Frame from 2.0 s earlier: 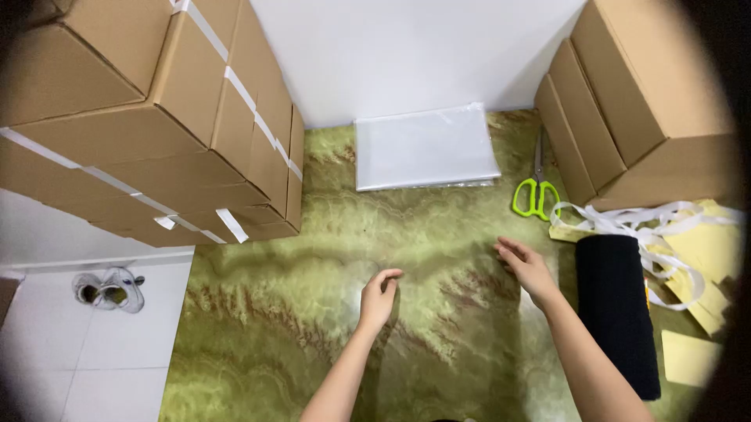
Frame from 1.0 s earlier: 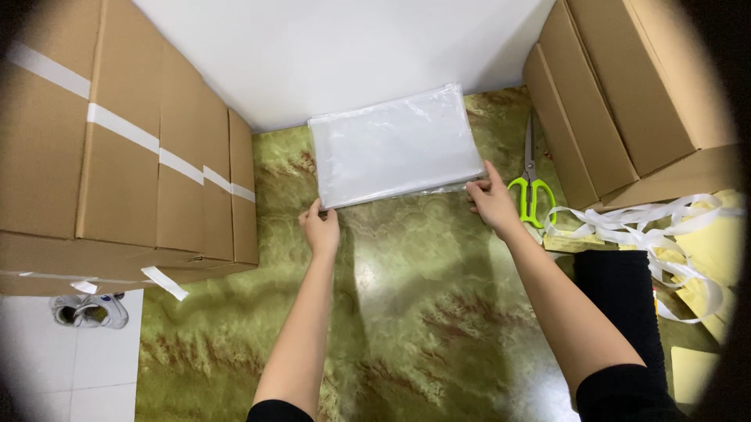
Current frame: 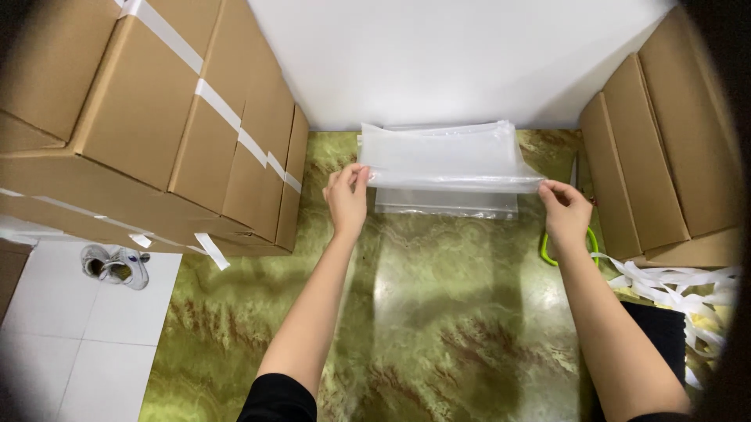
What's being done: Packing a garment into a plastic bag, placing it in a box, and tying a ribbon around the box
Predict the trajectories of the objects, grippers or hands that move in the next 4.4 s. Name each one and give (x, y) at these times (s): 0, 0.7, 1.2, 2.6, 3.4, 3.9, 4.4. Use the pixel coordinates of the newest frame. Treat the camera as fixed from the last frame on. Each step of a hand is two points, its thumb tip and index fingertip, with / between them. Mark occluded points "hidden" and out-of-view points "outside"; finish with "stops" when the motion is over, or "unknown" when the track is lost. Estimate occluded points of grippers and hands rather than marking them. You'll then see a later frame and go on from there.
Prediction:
clear plastic zip bag: (446, 162) (457, 199) (478, 203) (558, 256) (507, 310) (437, 228) (443, 314)
stack of clear plastic bags: (441, 166) (448, 180) (454, 180) (425, 176) (428, 186) stops
left hand: (366, 170)/(365, 170) (384, 210)/(383, 212) (410, 232)/(404, 232) (434, 222)/(442, 235) (389, 227)/(392, 237) (394, 339)/(394, 331) (449, 373)/(446, 366)
right hand: (538, 188)/(542, 182) (541, 208)/(542, 208) (561, 217)/(559, 216) (686, 222)/(670, 234) (614, 182)/(601, 171) (398, 276)/(391, 256) (463, 380)/(454, 387)

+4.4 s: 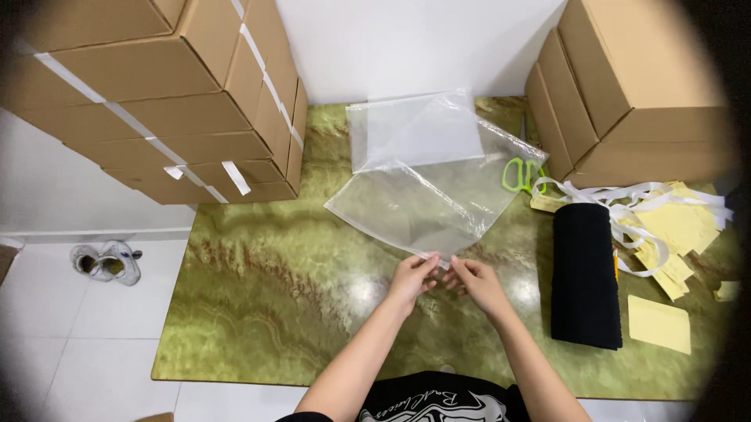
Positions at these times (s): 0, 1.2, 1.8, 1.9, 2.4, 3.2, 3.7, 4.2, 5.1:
clear plastic zip bag: (434, 193) (423, 209) (436, 218) (437, 219) (423, 216) (427, 235) (427, 236) (427, 237) (441, 221)
left hand: (440, 257)/(438, 259) (354, 254)/(350, 254) (408, 267)/(408, 271) (405, 266)/(406, 271) (351, 267)/(354, 270) (495, 282)/(501, 278) (489, 279)/(498, 277) (494, 279)/(499, 276) (388, 302)/(392, 296)
right hand: (452, 258)/(445, 270) (504, 255)/(501, 263) (403, 273)/(403, 270) (404, 273)/(404, 273) (493, 272)/(484, 283) (505, 265)/(496, 296) (503, 262)/(498, 290) (503, 263)/(499, 292) (553, 250)/(550, 275)

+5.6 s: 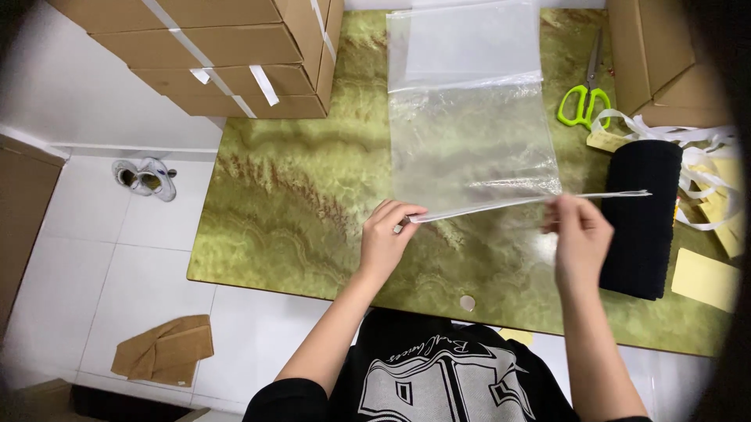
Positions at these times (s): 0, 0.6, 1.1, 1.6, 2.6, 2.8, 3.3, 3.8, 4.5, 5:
clear plastic zip bag: (472, 147) (481, 157) (477, 157) (461, 171) (475, 174) (479, 183) (450, 117) (440, 131) (445, 138) (435, 140)
rolled black garment: (641, 219) (641, 219) (641, 219) (641, 219) (641, 219) (641, 219) (641, 219) (641, 219) (613, 210) (547, 250)
left hand: (419, 219)/(425, 212) (436, 215)/(440, 212) (425, 218)/(432, 209) (428, 234)/(426, 226) (471, 205)/(476, 188) (470, 216)/(483, 187) (467, 213)/(489, 193) (416, 211)/(435, 191) (414, 213)/(422, 211) (427, 197)/(431, 195)
right hand: (561, 196)/(548, 206) (446, 224)/(441, 215) (502, 223)/(490, 224) (537, 252)/(543, 226) (500, 218)/(493, 203) (479, 183)/(470, 173) (498, 74)/(468, 55) (469, 231)/(455, 234) (598, 208)/(643, 217) (531, 253)/(575, 253)

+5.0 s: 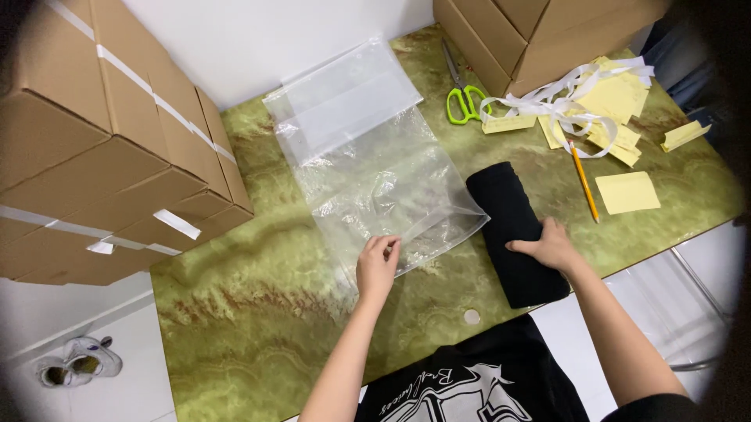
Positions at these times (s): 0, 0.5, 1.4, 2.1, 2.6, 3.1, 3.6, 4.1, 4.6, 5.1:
clear plastic zip bag: (378, 193) (379, 193) (373, 196) (366, 194) (368, 198) (368, 195) (368, 198) (368, 192) (362, 195) (361, 198)
rolled black garment: (516, 234) (528, 218) (464, 278) (423, 260) (423, 261) (421, 258) (412, 254) (399, 250) (394, 241) (394, 242)
left hand: (398, 246)/(399, 242) (388, 244)/(399, 238) (379, 256)/(399, 235) (414, 288)/(393, 256) (423, 263)/(414, 264) (421, 261)/(408, 266) (415, 254)/(401, 267) (401, 255)/(391, 263) (399, 241)/(395, 252) (453, 261)/(454, 251)
right hand: (506, 245)/(538, 225) (528, 224)/(534, 221) (460, 274)/(449, 259) (422, 249)/(422, 224) (442, 236)/(442, 247) (473, 216)/(473, 223) (475, 227)/(473, 227) (475, 238)/(475, 237) (474, 246)/(471, 250) (446, 253)/(439, 263)

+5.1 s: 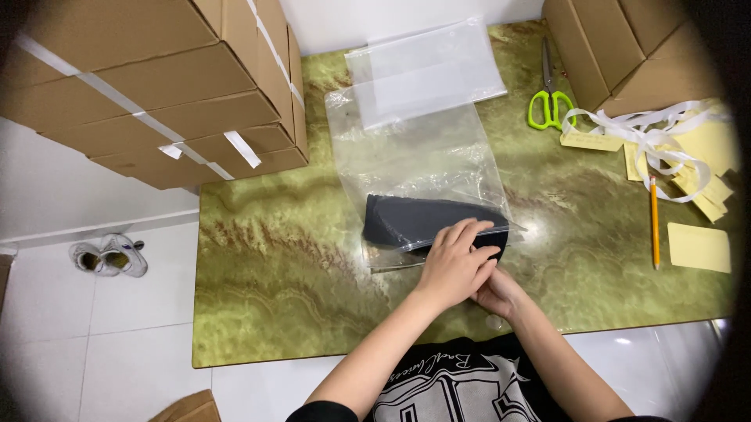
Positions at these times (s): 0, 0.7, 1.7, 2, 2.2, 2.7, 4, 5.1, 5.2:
clear plastic zip bag: (417, 173) (405, 170) (402, 165) (397, 163) (396, 165) (442, 187) (449, 177) stops
rolled black garment: (434, 227) (419, 198) (411, 182) (402, 162) (401, 164) (448, 185) (443, 147) (425, 98) (425, 100)
left hand: (493, 261)/(496, 252) (480, 259)/(484, 236) (363, 264)/(352, 229) (363, 267)/(345, 234) (357, 267)/(340, 240) (387, 281)/(385, 236) (403, 262)/(393, 252) (401, 260)/(394, 226) (402, 258)/(392, 223)
right hand: (480, 254)/(470, 262) (469, 216)/(463, 216) (422, 237)/(394, 199) (407, 216)/(388, 180) (418, 211)/(429, 166) (479, 234)/(513, 189) (426, 199)/(421, 171) (454, 172)/(433, 148) (442, 203)/(444, 174)

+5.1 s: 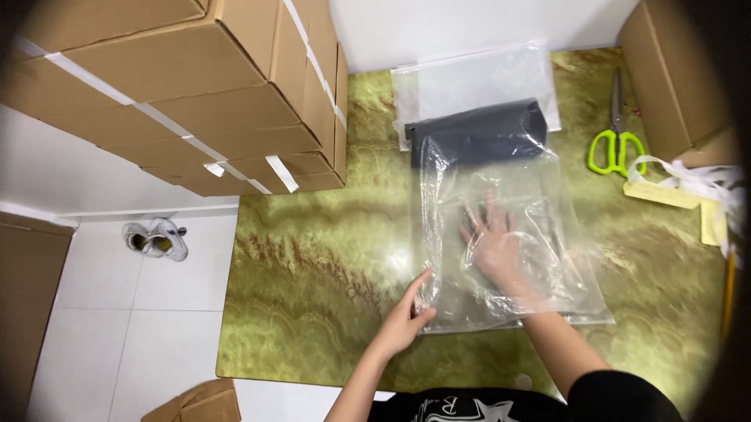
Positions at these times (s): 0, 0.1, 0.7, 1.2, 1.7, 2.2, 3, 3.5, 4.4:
clear plastic zip bag: (495, 217) (498, 222) (492, 235) (472, 287) (472, 280) stops
rolled black garment: (478, 134) (477, 136) (481, 151) (467, 199) stops
left hand: (434, 310)/(430, 271) (434, 309)/(427, 268) (420, 283)/(401, 258) (406, 336)/(381, 288) (444, 247)/(428, 211) (437, 259)/(429, 226) (426, 269)/(415, 242) (418, 287)/(399, 259) (413, 354)/(399, 325)
right hand: (501, 216)/(481, 189) (484, 248)/(490, 216) (517, 347)/(517, 318) (533, 283)/(524, 275) (472, 240)/(477, 206) (470, 248)/(470, 214) (434, 273)/(436, 242) (524, 282)/(528, 258) (486, 401)/(492, 390)

